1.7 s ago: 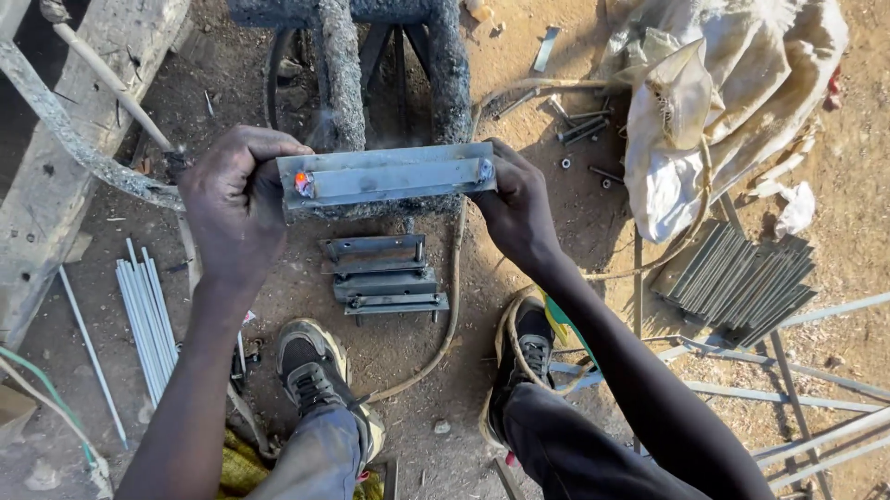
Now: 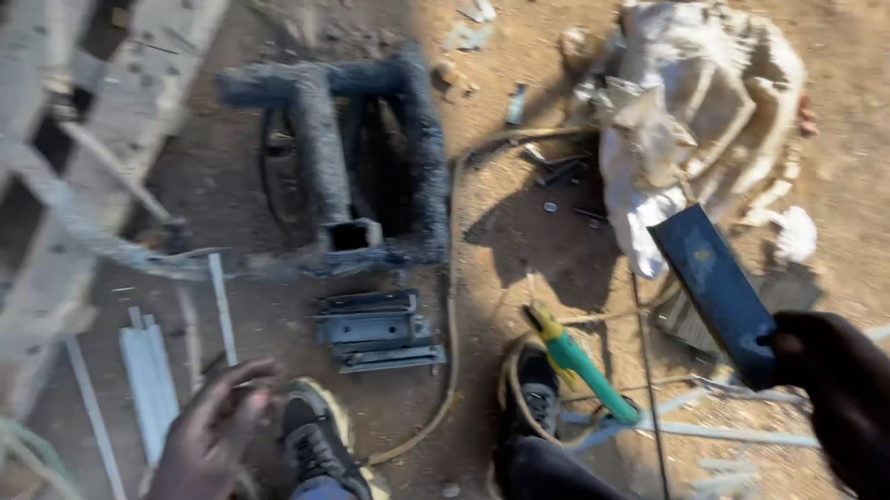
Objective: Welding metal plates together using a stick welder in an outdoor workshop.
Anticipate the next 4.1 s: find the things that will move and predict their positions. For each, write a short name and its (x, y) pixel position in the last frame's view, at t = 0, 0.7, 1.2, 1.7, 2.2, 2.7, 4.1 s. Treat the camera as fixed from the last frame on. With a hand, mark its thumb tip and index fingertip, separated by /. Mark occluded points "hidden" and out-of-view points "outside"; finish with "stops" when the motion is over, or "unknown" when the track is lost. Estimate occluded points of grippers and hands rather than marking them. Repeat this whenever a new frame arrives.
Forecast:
steel angle plate with two holes: (716, 294) (330, 249) (311, 218) (289, 248) stops
left hand: (243, 397)/(249, 371) (259, 274)/(290, 268) (230, 248)/(264, 248) (234, 318)/(281, 319) (223, 423)/(223, 423) (181, 432)/(162, 406) (233, 498)/(231, 496)
right hand: (754, 337)/(742, 321) (410, 267)/(407, 208) (416, 203)/(411, 191) (520, 192)/(517, 170) (490, 248)/(484, 241) (435, 335)/(429, 324) (305, 457)/(305, 420)

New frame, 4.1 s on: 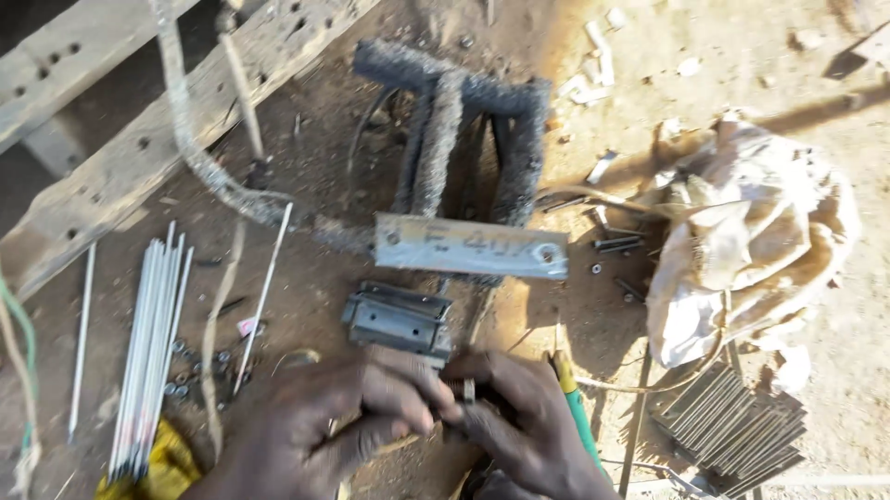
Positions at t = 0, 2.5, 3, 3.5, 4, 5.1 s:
steel angle plate with two holes: (471, 247) hidden (480, 215) (465, 212) (472, 223) (441, 228)
flat blue-grey metal strip: hidden (762, 486) (486, 236) (450, 227) (470, 243) (430, 246)
yellow and green electrode holder: (574, 406) (574, 406) (574, 406) (574, 406) hidden (600, 370)
small steel nut: (469, 392) hidden (397, 205) hidden hidden hidden
right hand: (450, 410)/(445, 378) (744, 490)/(738, 482) (555, 275)/(567, 229) (488, 259)/(493, 215) (537, 273)/(556, 231) (592, 365)/(616, 326)

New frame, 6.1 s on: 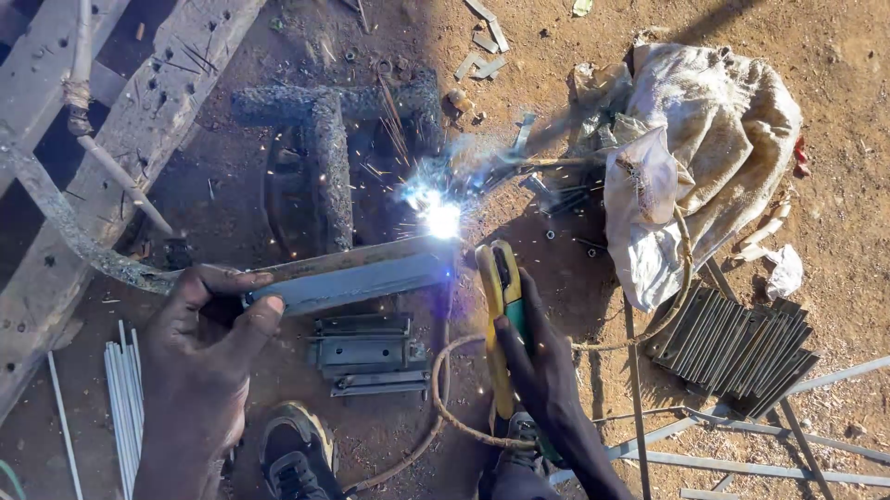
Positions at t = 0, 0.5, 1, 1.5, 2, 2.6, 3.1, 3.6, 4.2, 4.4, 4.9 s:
yellow and green electrode holder: (506, 326) (605, 354) (573, 378) (571, 351) (500, 322) (495, 312) (510, 319) (571, 382) (558, 383) (558, 380) (570, 379)
right hand: (503, 323)/(527, 270) (602, 349)/(618, 293) (586, 400)/(601, 323) (563, 365)/(589, 303) (497, 319)/(519, 267) (493, 317)/(521, 263) (515, 316)/(536, 264) (581, 400)/(603, 320) (561, 413)/(585, 318) (559, 408)/(583, 315) (582, 401)/(604, 313)

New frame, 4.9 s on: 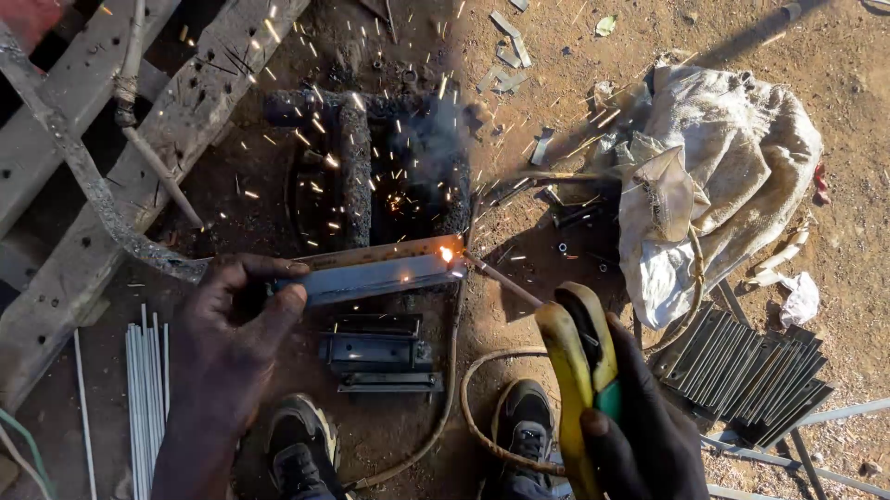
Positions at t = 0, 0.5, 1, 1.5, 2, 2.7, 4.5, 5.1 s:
steel angle plate with two holes: (373, 260) (361, 269) (364, 261) (364, 260) (362, 264) (369, 267) hidden (346, 260)
yellow and green electrode holder: (584, 382) (568, 382) (557, 378) (575, 378) (560, 378) (578, 372) hidden (407, 338)
left hand: (296, 295)/(287, 279) (298, 293)/(291, 273) (304, 289)/(297, 270) (300, 294)/(296, 276) (306, 294)/(302, 278) (306, 298)/(301, 282) (373, 261)/(413, 268) (370, 262)/(401, 283)
right hand: (591, 408)/(613, 325) (579, 409)/(601, 317) (561, 401)/(588, 305) (585, 393)/(614, 311) (563, 400)/(588, 313) (571, 389)/(615, 309) unknown

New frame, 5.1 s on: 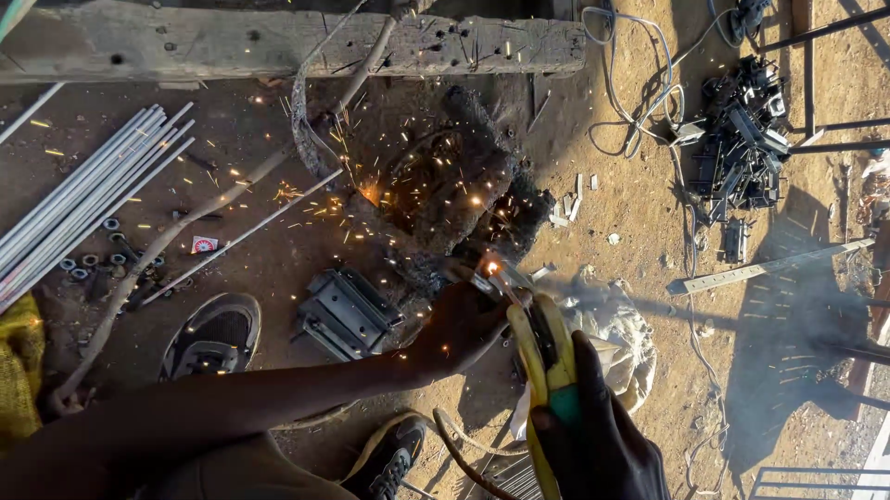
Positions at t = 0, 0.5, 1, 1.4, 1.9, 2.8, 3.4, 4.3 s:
yellow and green electrode holder: (548, 382) (558, 380) (576, 378) (567, 381) (574, 381) (551, 386) stops
left hand: (522, 298)/(512, 326) (516, 335)/(513, 332) (489, 341)/(496, 305) (485, 368)/(502, 315) (488, 369)/(503, 316) (483, 371)/(504, 313) (482, 369)/(507, 311) (443, 395)/(465, 351)
right hand: (537, 413)/(574, 337) (546, 404)/(590, 328) (558, 403)/(594, 322) (562, 404)/(603, 331) (570, 403)/(607, 330) (537, 408)/(583, 330) (548, 409)/(585, 329) (538, 411)/(585, 338)

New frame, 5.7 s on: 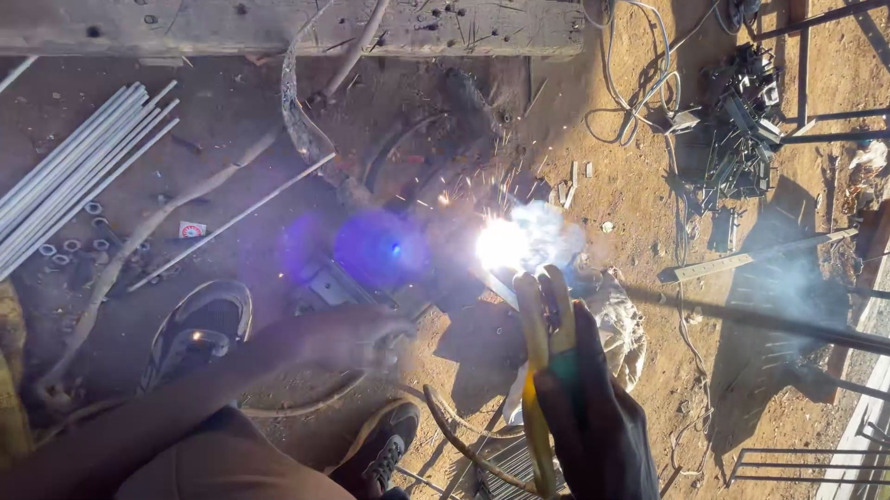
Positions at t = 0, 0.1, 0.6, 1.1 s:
steel angle plate with two holes: (501, 285) (501, 285) (501, 285) (479, 299)
flat blue-grey metal strip: (505, 285) (505, 285) (505, 285) (474, 306)
yellow and green electrode holder: (552, 358) (557, 358) (516, 429) (534, 492)
left hand: (392, 367)/(410, 328) (393, 331)/(404, 304) (451, 200)/(416, 241) (475, 225)/(443, 242)
right hand: (549, 376)/(585, 305) (557, 379)/(592, 303) (507, 426)/(537, 414) (578, 326)/(543, 329)

